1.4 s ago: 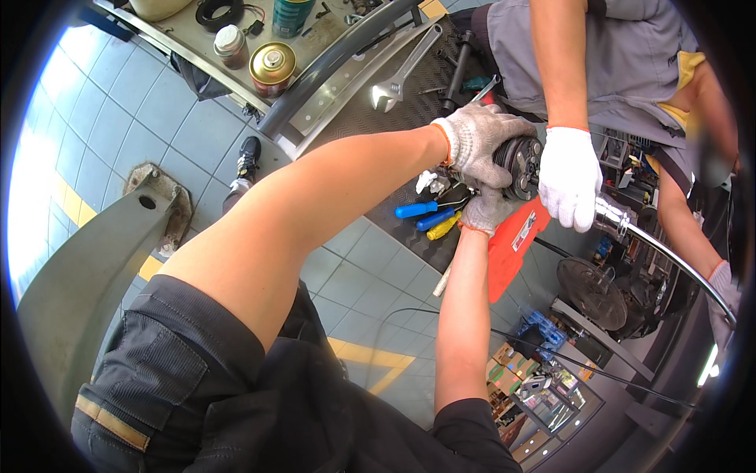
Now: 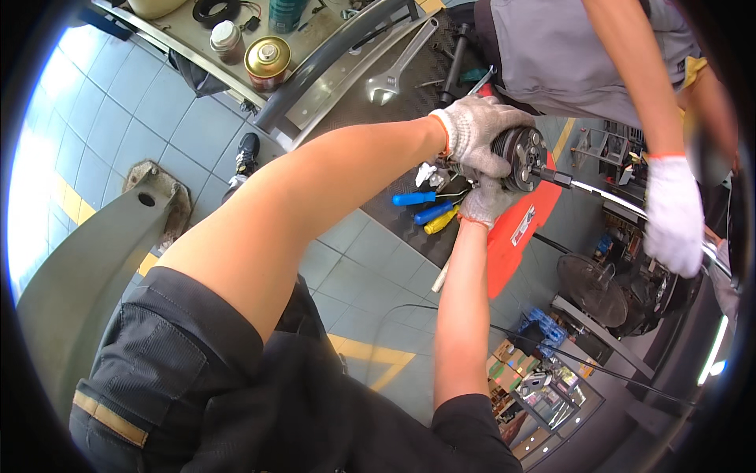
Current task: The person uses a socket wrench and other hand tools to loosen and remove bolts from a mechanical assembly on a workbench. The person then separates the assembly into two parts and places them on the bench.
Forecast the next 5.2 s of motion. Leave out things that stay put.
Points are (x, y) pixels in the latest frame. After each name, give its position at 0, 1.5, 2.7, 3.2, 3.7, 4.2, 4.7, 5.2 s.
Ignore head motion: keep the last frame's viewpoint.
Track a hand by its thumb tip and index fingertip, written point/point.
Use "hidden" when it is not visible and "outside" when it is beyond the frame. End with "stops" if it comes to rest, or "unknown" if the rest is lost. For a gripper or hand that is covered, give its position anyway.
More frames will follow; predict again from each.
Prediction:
metal compressor with round pulley: (506, 157) (507, 157) (499, 151) (492, 151) (493, 153) (501, 156) (494, 153) (482, 152)
left hand: (499, 164)/(527, 122) (500, 164)/(528, 121) (488, 159)/(519, 112) (476, 156)/(512, 116) (487, 181)/(508, 108) (491, 178)/(506, 107) (493, 176)/(499, 106) (468, 164)/(488, 108)
right hand: (489, 156)/(527, 154) (486, 158)/(534, 159) (466, 149)/(527, 153) (451, 147)/(516, 154) (448, 155)/(524, 167) (460, 158)/(534, 168) (450, 154)/(521, 161) (444, 155)/(506, 157)

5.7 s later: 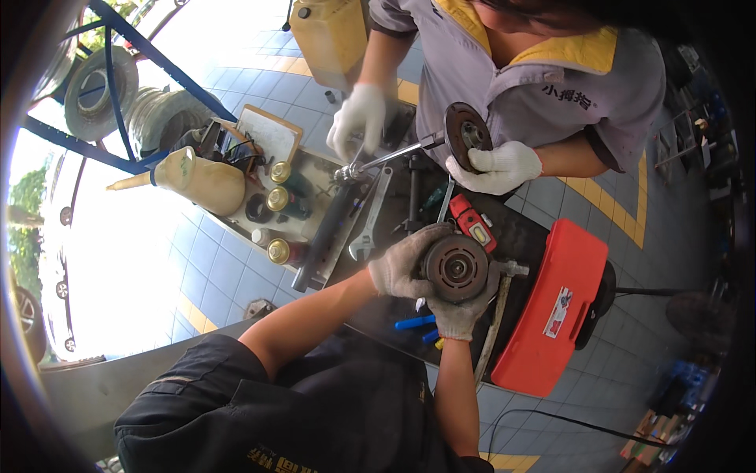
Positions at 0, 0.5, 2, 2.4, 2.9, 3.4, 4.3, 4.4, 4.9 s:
left hand: (436, 294)/(447, 226) (437, 297)/(448, 228) (439, 294)/(450, 229) (438, 292)/(450, 228) (436, 282)/(445, 221) (327, 229)/(314, 204) (392, 310)/(394, 295) (395, 313)/(394, 299) (379, 236)/(365, 218)
right hand: (420, 282)/(492, 261) (421, 284)/(491, 260) (428, 283)/(499, 266) (427, 283)/(498, 264) (431, 281)/(504, 258) (446, 285)/(509, 258) (476, 316)/(487, 313) (479, 302)/(494, 296) (473, 314)/(480, 310)

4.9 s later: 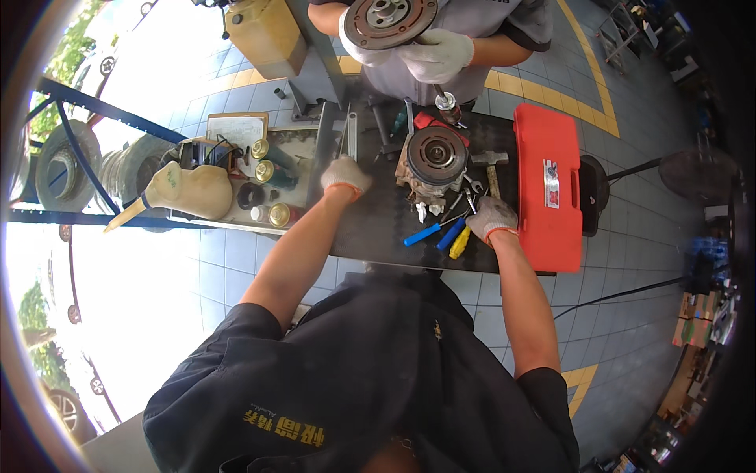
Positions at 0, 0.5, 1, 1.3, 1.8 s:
silver adjustable wrench: (352, 148) (351, 159) (349, 173) (361, 180) (360, 183)
left hand: (364, 177)/(347, 168) (360, 173)/(351, 176) (360, 185)/(364, 181) (375, 195)/(376, 194) (362, 202)/(351, 197)
right hand: (475, 217)/(481, 213) (468, 191)/(477, 185) (470, 189)/(478, 179) (471, 192)/(481, 175) (493, 277)/(500, 268)

